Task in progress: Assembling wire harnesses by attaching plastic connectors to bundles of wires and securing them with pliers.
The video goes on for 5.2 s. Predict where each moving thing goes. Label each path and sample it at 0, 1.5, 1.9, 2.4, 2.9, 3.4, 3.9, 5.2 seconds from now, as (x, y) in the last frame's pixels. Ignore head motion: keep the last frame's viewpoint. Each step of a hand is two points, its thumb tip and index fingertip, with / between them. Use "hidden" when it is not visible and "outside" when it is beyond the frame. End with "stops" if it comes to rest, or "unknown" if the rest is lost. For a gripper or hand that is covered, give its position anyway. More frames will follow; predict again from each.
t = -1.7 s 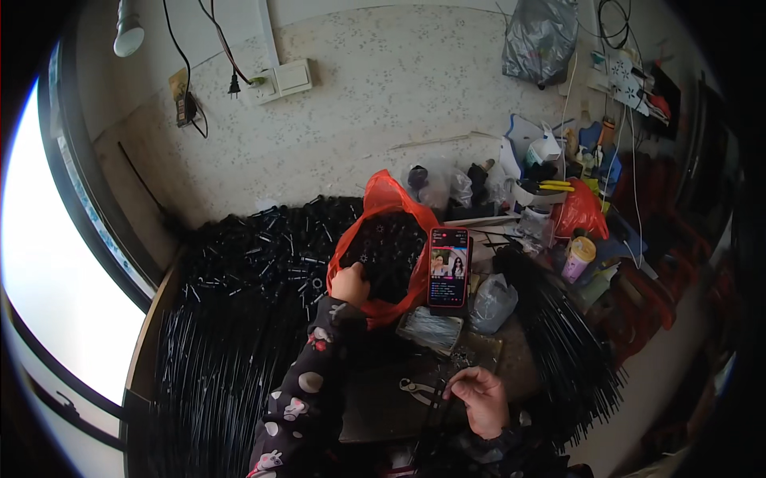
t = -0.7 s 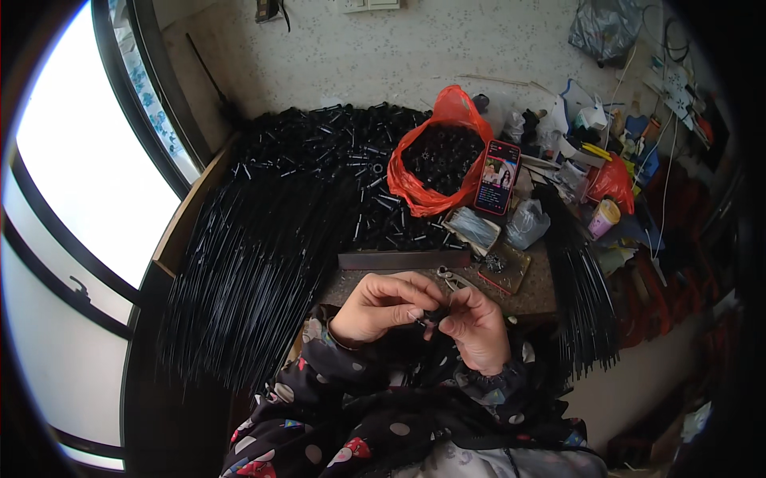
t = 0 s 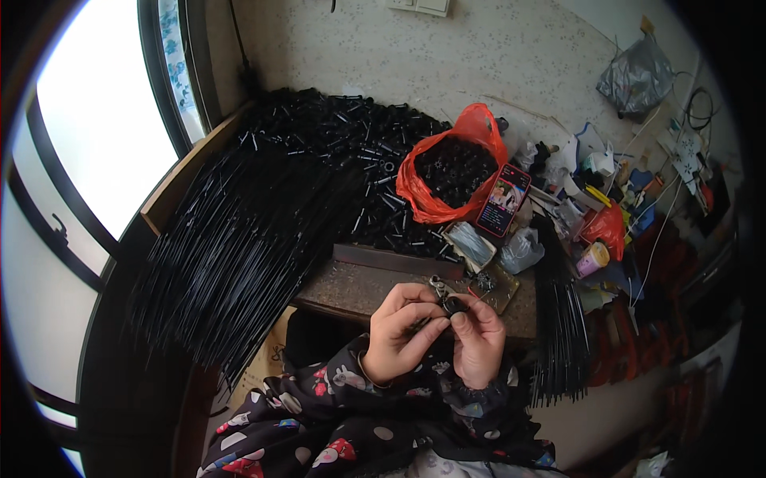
green-handled pliers: (443, 288) (443, 288) (443, 288) (433, 312) (414, 331) (404, 327) (415, 326) (419, 351)
black plastic ring connector: (452, 306) (409, 331) (396, 330) (379, 300) (355, 305) (341, 293) (353, 290) (370, 301)
bundle of black rods: (446, 343) (411, 354) (399, 349) (381, 315) (357, 320) hidden hidden (374, 316)
left hand: (442, 327)/(440, 316) (404, 334)/(418, 333) (410, 341)/(407, 332) (381, 281)/(412, 283) (346, 272)/(382, 263) (366, 291)/(375, 278) (380, 286)/(387, 287) (415, 320)/(404, 296)
right hand: (449, 318)/(451, 298) (422, 346)/(445, 316) (440, 349)/(447, 336) (442, 352)/(441, 341) (457, 373)/(460, 357) (411, 391)/(411, 367) (440, 356)/(451, 321) (425, 384)/(408, 359)

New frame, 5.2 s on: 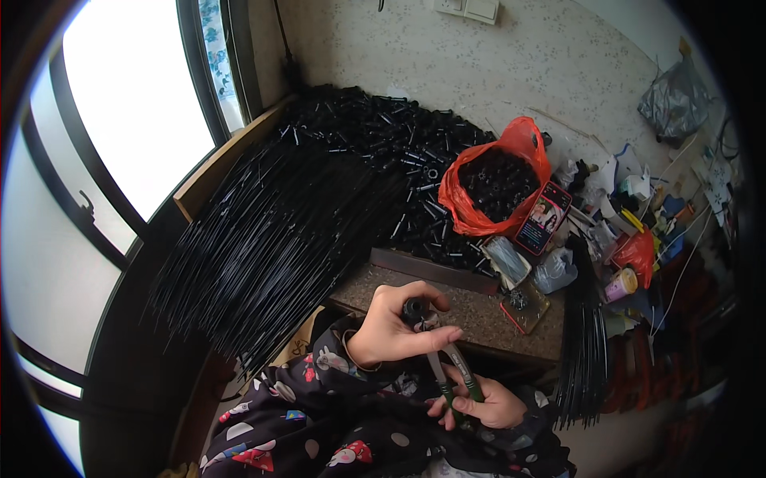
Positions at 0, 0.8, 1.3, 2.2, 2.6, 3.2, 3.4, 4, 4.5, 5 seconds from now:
green-handled pliers: (450, 363) (513, 284) (501, 275) (543, 313) (542, 315) (479, 339) (448, 364) (455, 365) (447, 360) (467, 317)
black plastic ring connector: (414, 311) (432, 315) (431, 309) (453, 348) (450, 349) (406, 304) (410, 308) (413, 317) (399, 319) (385, 322)
bundle of black rods: (416, 326) (444, 319) (444, 310) (456, 358) (453, 360) (409, 319) (413, 323) (417, 329) (403, 332) (394, 327)
left hand: (457, 335)/(448, 309) (470, 339)/(461, 297) (465, 330)/(459, 298) (489, 374)/(486, 316) (483, 378)/(479, 315) (444, 340)/(448, 277) (449, 346)/(450, 302) (450, 331)/(441, 309) (443, 330)/(438, 295) (410, 335)/(416, 300)
right hand: (452, 397)/(439, 370) (521, 305)/(528, 299) (517, 302)/(518, 295) (472, 355)/(485, 340) (468, 358)/(483, 344) (469, 377)/(462, 368) (447, 401)/(437, 379) (462, 395)/(458, 362) (447, 387)/(447, 357) (464, 336)/(484, 326)

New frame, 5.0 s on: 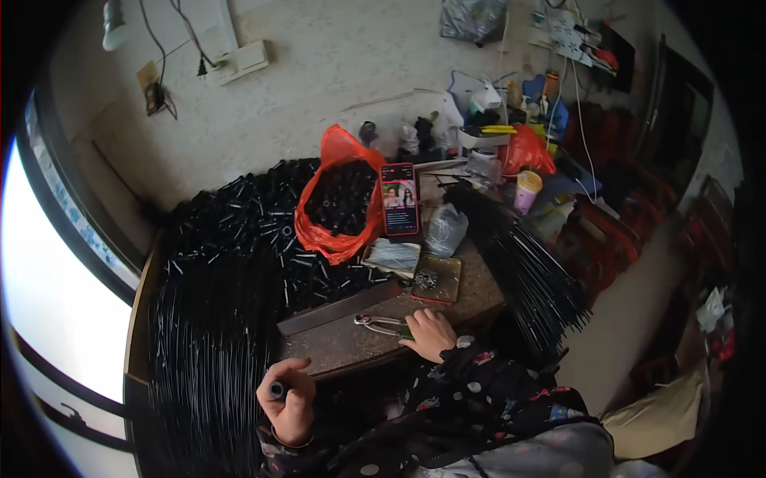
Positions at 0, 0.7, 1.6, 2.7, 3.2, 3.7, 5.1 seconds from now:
bundle of black rods: (287, 391) (520, 221) hidden hidden hidden hidden hidden
bundle of black rods: hidden hidden hidden (167, 333) (142, 253) (243, 260) (307, 255)
left hand: (295, 392)/(298, 358) (289, 384)/(288, 358) (181, 360)/(180, 360) (171, 358)/(163, 362) (155, 271)/(154, 265) (268, 263)/(264, 262) (210, 356)/(208, 355)
right hand: (403, 342)/(414, 323) (531, 248)/(535, 221) (463, 319)/(462, 297) (407, 339)/(396, 332) (407, 337)/(397, 331) (426, 329)/(415, 323) (337, 294)/(336, 297)

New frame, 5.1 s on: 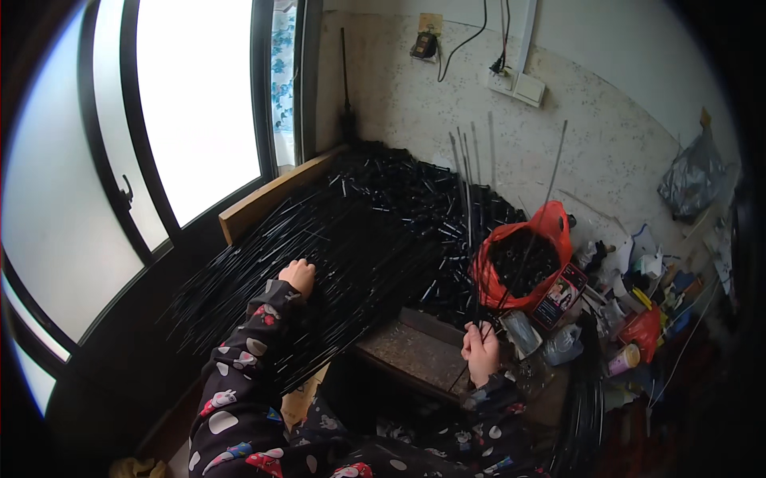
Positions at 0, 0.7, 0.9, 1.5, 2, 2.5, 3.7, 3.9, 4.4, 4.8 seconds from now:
bundle of black rods: (478, 281) (476, 292) (476, 302) (470, 349) (455, 349) (449, 354) (472, 336) (474, 333) (486, 326) (477, 327)
left hand: (309, 276)/(307, 274) (451, 274)/(466, 294) (490, 289)/(500, 296) (445, 407)/(459, 401) (429, 403)/(462, 380) (433, 406)/(451, 403) (451, 401)/(473, 391) (465, 395)/(477, 391) (476, 381)/(489, 374) (482, 369)/(491, 362)
right hand: (474, 326)/(470, 328) (471, 351)/(474, 338) (447, 395)/(461, 370) (500, 314)/(474, 315) (520, 351)/(477, 352) (491, 335)/(484, 335) (455, 399)/(451, 368) (507, 321)/(503, 318) (515, 335)/(515, 329) (510, 373)/(508, 361)

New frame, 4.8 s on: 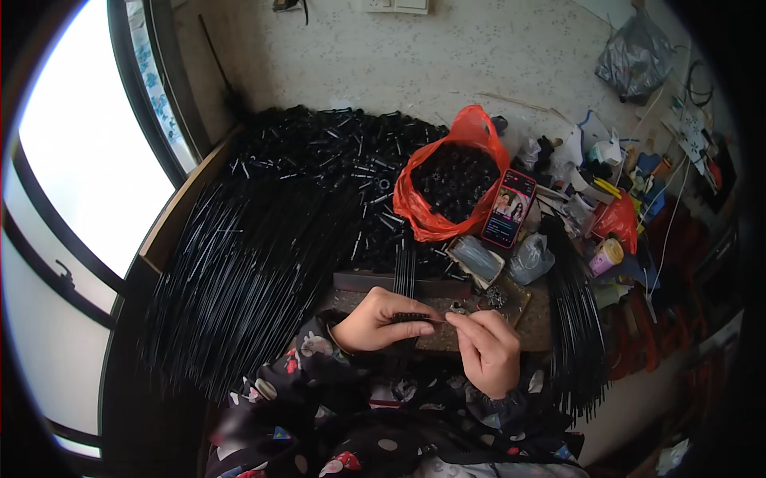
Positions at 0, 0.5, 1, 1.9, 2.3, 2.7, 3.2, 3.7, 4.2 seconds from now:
bundle of black rods: (406, 283) (400, 294) (399, 297) (397, 313) stops
thin metal wire: (442, 315) (446, 332) (438, 338) (408, 390) (410, 392) (400, 440) (396, 432) (393, 423) (397, 425)
thin metal wire: hidden hidden hidden hidden (423, 268) (419, 282) (407, 283) stops
left hand: (428, 331)/(436, 318) (435, 346)/(443, 331) (437, 359)/(439, 342) (389, 380)/(402, 334) stops
right hand: (463, 327)/(455, 316) (465, 342)/(457, 328) (445, 345)/(432, 327) (476, 265)/(478, 261) (443, 271)/(439, 268) (440, 285)/(435, 282) (429, 286)/(423, 282) (429, 283)/(422, 280) (426, 279)/(416, 275)

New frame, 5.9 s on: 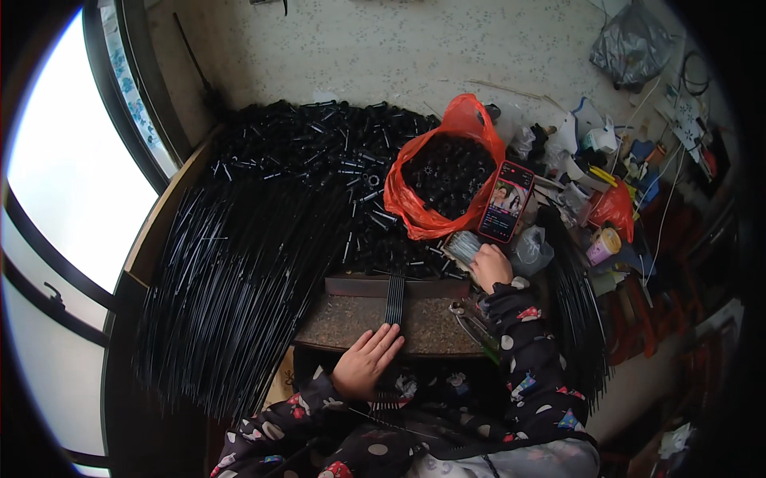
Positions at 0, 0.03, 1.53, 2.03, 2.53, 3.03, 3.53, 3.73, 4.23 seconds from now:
bundle of black rods: (394, 314) (395, 315) (394, 324) (398, 323) (391, 336) (394, 329) (396, 323) stops
thin metal wire: (389, 424) (390, 426) (398, 433) hidden hidden hidden (421, 376) (418, 372) hidden
right hand: (475, 263)/(478, 259) (475, 263)/(478, 259) (422, 279)/(420, 275) (419, 280)/(413, 271) (420, 332)/(407, 302) (419, 281)/(414, 277) (440, 283)/(431, 281) (437, 279)/(428, 279) (426, 280)/(418, 280)

